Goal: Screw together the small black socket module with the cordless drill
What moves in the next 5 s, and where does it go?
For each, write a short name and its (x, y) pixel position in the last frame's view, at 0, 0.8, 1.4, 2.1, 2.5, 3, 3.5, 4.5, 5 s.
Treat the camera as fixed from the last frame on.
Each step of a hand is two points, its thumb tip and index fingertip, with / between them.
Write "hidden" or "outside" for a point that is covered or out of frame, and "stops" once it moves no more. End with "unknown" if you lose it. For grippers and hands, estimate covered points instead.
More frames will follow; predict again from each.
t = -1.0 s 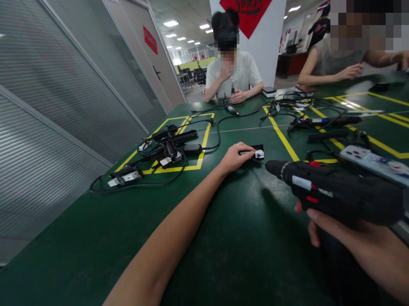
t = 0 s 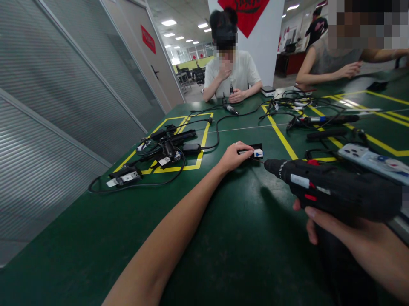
right hand: (308, 205)/(302, 214) (305, 211)/(312, 234) (307, 210)/(319, 240) (306, 208)/(318, 240) (307, 209)/(317, 236) (307, 208)/(317, 235) (308, 208)/(317, 233) (307, 207)/(317, 238) (306, 206)/(315, 231)

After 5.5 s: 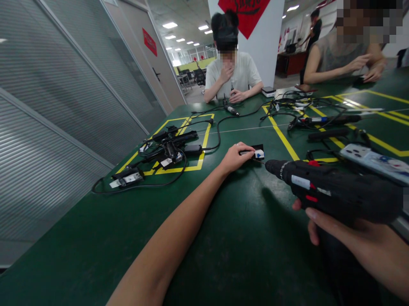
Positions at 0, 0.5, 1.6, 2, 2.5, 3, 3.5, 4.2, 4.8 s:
right hand: (309, 208)/(318, 235) (310, 207)/(319, 239) (309, 209)/(315, 233) (310, 210)/(310, 225) (309, 208)/(317, 236) (309, 208)/(319, 238) (309, 208)/(320, 236) (306, 206)/(316, 232) (308, 205)/(315, 230)

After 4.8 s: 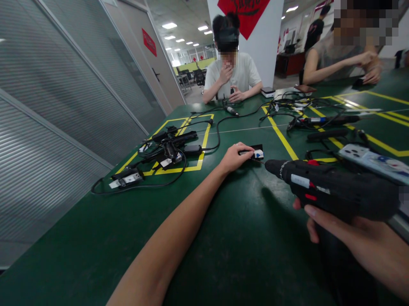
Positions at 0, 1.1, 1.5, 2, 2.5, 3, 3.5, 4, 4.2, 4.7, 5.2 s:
black cordless drill: (339, 201) (334, 204) (334, 205) (335, 204) (335, 203) (335, 202) (335, 202) (335, 202) (335, 202) (335, 202) (324, 208)
right hand: (307, 205)/(314, 229) (307, 212)/(311, 232) (306, 210)/(309, 232) (305, 209)/(315, 236) (307, 206)/(316, 236) (307, 204)/(312, 233) (308, 205)/(313, 233) (307, 206)/(314, 234) (307, 205)/(314, 234) (308, 205)/(314, 233) (293, 212)/(310, 237)

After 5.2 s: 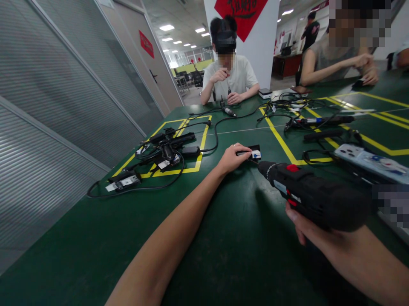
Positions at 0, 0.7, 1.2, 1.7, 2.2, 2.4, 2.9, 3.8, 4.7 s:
right hand: (290, 213)/(306, 237) (290, 211)/(301, 227) (293, 210)/(303, 223) (295, 210)/(309, 234) (293, 209)/(310, 236) stops

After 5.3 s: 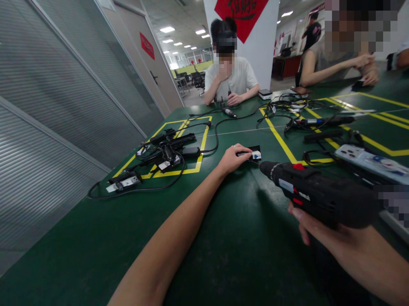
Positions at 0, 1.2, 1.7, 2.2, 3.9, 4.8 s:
black cordless drill: (326, 206) (327, 205) (326, 205) (328, 205) (281, 231) (294, 249)
small black connector piece: hidden hidden hidden hidden (242, 155) (245, 164)
left hand: (251, 154)/(253, 153) (251, 154)/(253, 153) (251, 154)/(253, 153) (251, 155)/(253, 153) (252, 160)/(253, 154) (253, 171)/(254, 158)
right hand: (294, 210)/(311, 239) (296, 211)/(311, 239) (297, 210)/(313, 239) (295, 209)/(307, 236) (300, 253)/(286, 205) unknown

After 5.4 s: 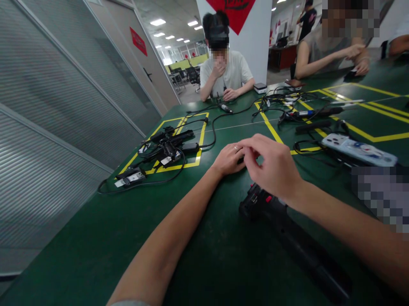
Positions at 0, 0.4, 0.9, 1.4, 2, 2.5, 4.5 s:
small white socket module: (250, 152) (250, 152) (251, 151) (248, 152) (246, 153) (244, 152) (241, 150)
small black connector piece: (241, 155) (241, 155) (241, 155) (207, 152) (168, 187) (166, 194) (165, 194)
left hand: (248, 159)/(249, 152) (246, 159)/(249, 149) (247, 159)/(250, 149) (211, 157)/(211, 151) (169, 190)/(172, 184) (170, 194)/(173, 185) (126, 204)/(110, 189)
right hand: (247, 154)/(236, 151) (251, 153)/(253, 146) unknown

